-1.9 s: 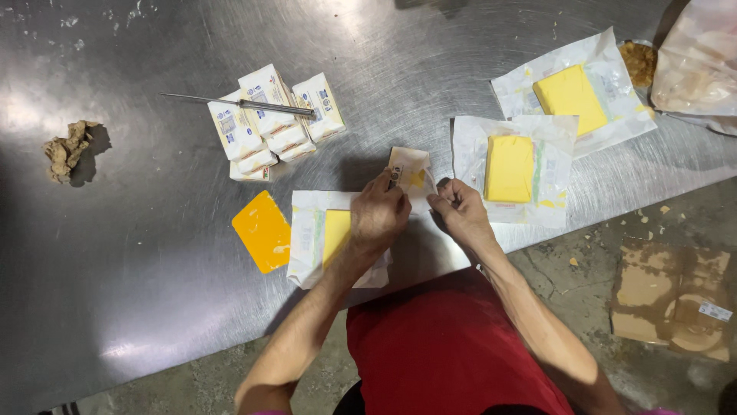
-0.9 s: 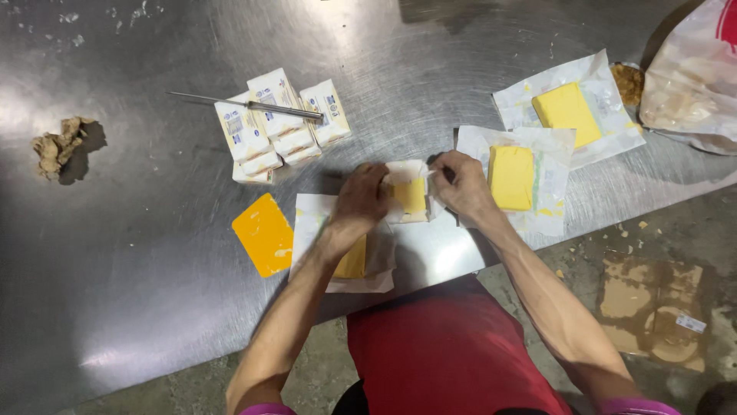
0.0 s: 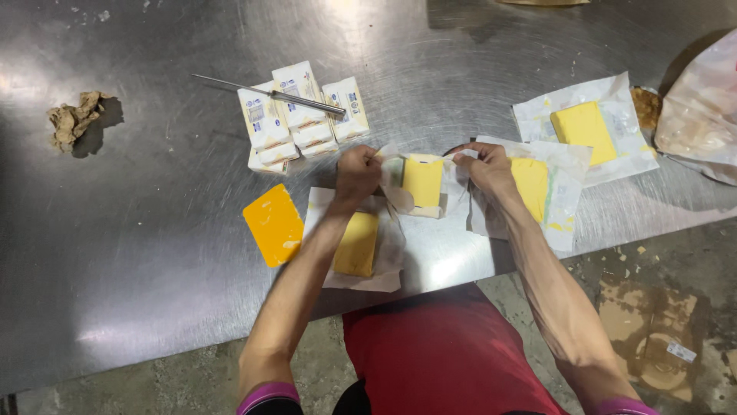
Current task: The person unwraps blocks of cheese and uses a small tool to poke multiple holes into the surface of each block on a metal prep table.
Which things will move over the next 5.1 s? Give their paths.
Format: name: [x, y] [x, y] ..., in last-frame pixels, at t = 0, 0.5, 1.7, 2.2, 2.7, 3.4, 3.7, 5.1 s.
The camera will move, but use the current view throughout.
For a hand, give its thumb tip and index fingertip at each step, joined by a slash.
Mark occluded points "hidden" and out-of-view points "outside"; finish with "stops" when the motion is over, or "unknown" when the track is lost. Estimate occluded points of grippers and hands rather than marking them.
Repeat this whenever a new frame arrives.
yellow cheese block in paper wrapper: [423, 182] [426, 181] [429, 146] [422, 162] [447, 135] stops
yellow cheese block in paper wrapper: [584, 134] [584, 134] [584, 134] [584, 134] [584, 134] [571, 151] [553, 145] [560, 195]
metal ice pick: [274, 95] [274, 95] [274, 95] [274, 95] [273, 95] [374, 221] [410, 260] [645, 162]
left hand: [377, 156]/[378, 159] [408, 149]/[411, 151] [402, 187]/[398, 171] [389, 199]/[391, 203] [327, 126]/[338, 103] [462, 182]/[448, 168] [457, 220]/[443, 221] [649, 100]/[627, 152]
right hand: [454, 157]/[450, 157] [452, 154]/[450, 155] [449, 190]/[451, 183] [451, 205]/[449, 201] [532, 208]/[530, 198] [609, 176]/[616, 167] [582, 175]/[599, 169] [553, 230]/[582, 178]

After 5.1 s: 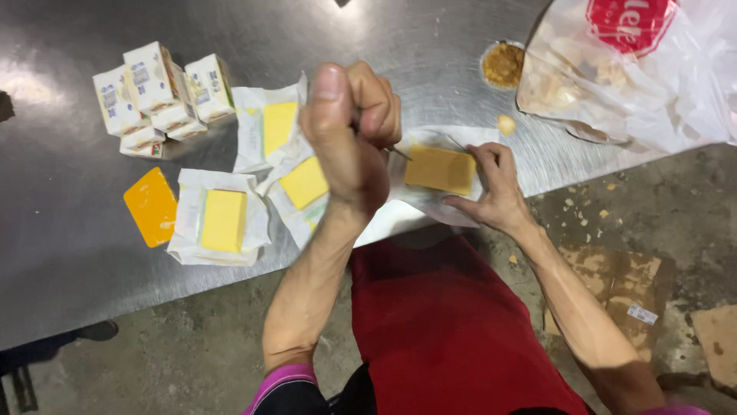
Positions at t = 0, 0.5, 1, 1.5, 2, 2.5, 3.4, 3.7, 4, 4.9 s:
yellow cheese block in paper wrapper: [440, 169] [446, 179] [439, 167] [460, 173] [437, 171] [445, 167] [444, 170] [436, 166] stops
metal ice pick: [390, 146] hidden hidden hidden hidden [468, 161] [443, 144] [435, 139] [427, 134] hidden
left hand: [326, 88]/[358, 139] [433, 114]/[440, 155] [399, 145]/[418, 180] [488, 137]/[474, 166] [436, 131]/[430, 169] [439, 141]/[440, 185] [434, 157]/[437, 194] [402, 125]/[411, 166] [369, 114]/[391, 153] [397, 139]/[400, 175]
right hand: [449, 206]/[473, 147] [444, 203]/[466, 158] [441, 197]/[464, 150] [441, 197]/[461, 147] [435, 200]/[455, 152] [438, 199]/[460, 149] [441, 201]/[459, 155] [442, 199]/[460, 151] [443, 198]/[463, 150] [443, 192]/[465, 146]

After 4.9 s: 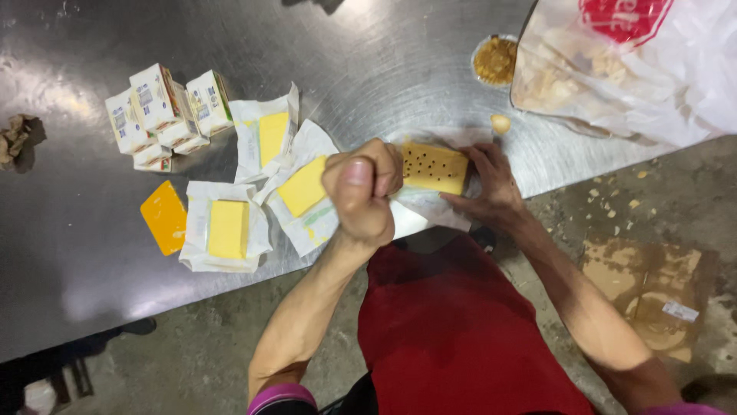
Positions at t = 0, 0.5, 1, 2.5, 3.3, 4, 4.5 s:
yellow cheese block in paper wrapper: [434, 168] [447, 171] [439, 169] [451, 174] [439, 169] [440, 162] [460, 177]
left hand: [358, 160]/[376, 191] [416, 152]/[425, 178] [383, 164]/[406, 200] [451, 138]/[453, 174] [425, 160]/[421, 195] [500, 187]/[462, 192] [484, 149]/[473, 180]
right hand: [447, 194]/[466, 146] [448, 199]/[466, 147] [447, 197]/[465, 146] [448, 197]/[485, 130] stops

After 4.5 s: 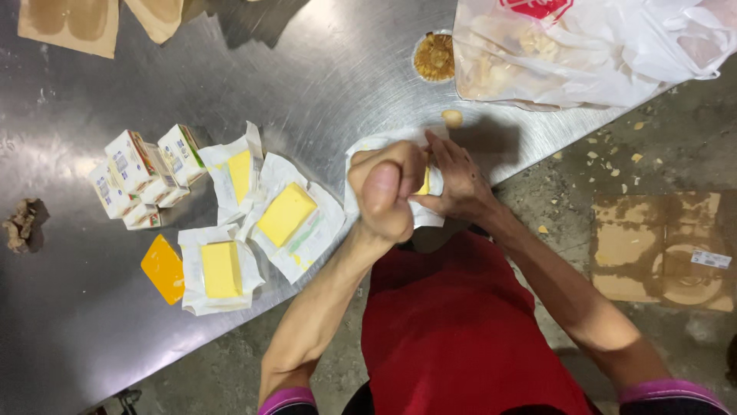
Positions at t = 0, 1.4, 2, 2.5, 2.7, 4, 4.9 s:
yellow cheese block in paper wrapper: [423, 179] [407, 171] [404, 169] [401, 168] [405, 165] [406, 169] [422, 167]
left hand: [389, 160]/[401, 186] [315, 152]/[348, 186] [283, 178]/[335, 194] [286, 130]/[329, 162] [284, 129]/[325, 161] [289, 200]/[327, 218] [342, 128]/[368, 159]

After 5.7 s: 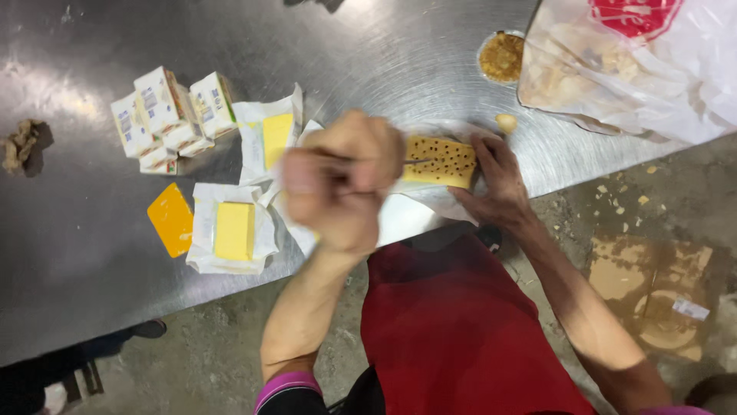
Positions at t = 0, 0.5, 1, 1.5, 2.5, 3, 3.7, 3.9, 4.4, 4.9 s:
yellow cheese block in paper wrapper: [309, 183] [309, 183] [290, 200] [295, 194] [300, 195] [298, 193] [302, 193] [312, 189] [318, 186] [312, 190]
yellow cheese block in paper wrapper: [439, 161] [433, 139] stops
metal ice pick: [405, 163] [276, 190] [196, 206] [203, 203] [218, 198] [225, 196] [205, 223] hidden hidden hidden
left hand: [279, 172]/[354, 188] [228, 160]/[260, 191] [108, 219]/[193, 224] [159, 239]/[204, 252] [195, 190]/[225, 215] [169, 197]/[224, 217] [178, 217]/[237, 223] [195, 174]/[253, 187] [213, 212]/[260, 219] [206, 186]/[250, 199]
right hand: [456, 192]/[477, 137] [358, 209]/[345, 152] [347, 222]/[318, 162] [339, 211]/[320, 171] stops

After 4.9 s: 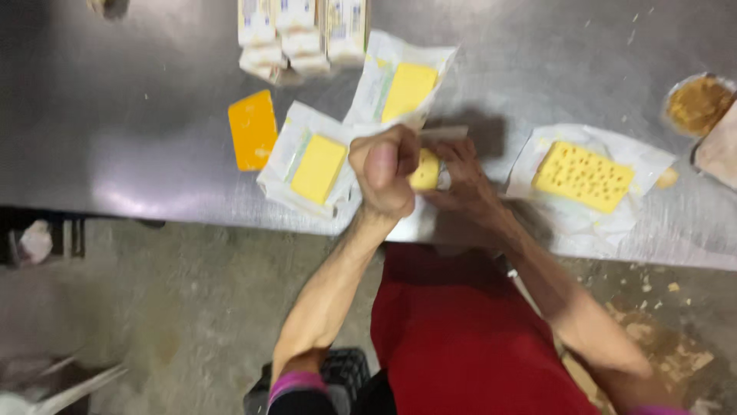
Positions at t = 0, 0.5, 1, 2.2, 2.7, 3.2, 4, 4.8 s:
yellow cheese block in paper wrapper: [421, 169] [409, 166] [406, 163] [414, 162] [410, 161] [407, 159] [411, 156] [426, 166]
metal ice pick: hidden [368, 171] [353, 144] hidden hidden [366, 151] hidden hidden
left hand: [381, 146]/[396, 170] [288, 170]/[337, 192] [273, 143]/[318, 162] [354, 136]/[372, 166] [326, 179]/[349, 173] [292, 139]/[332, 170] [349, 181]/[371, 203] [419, 150]/[405, 168]

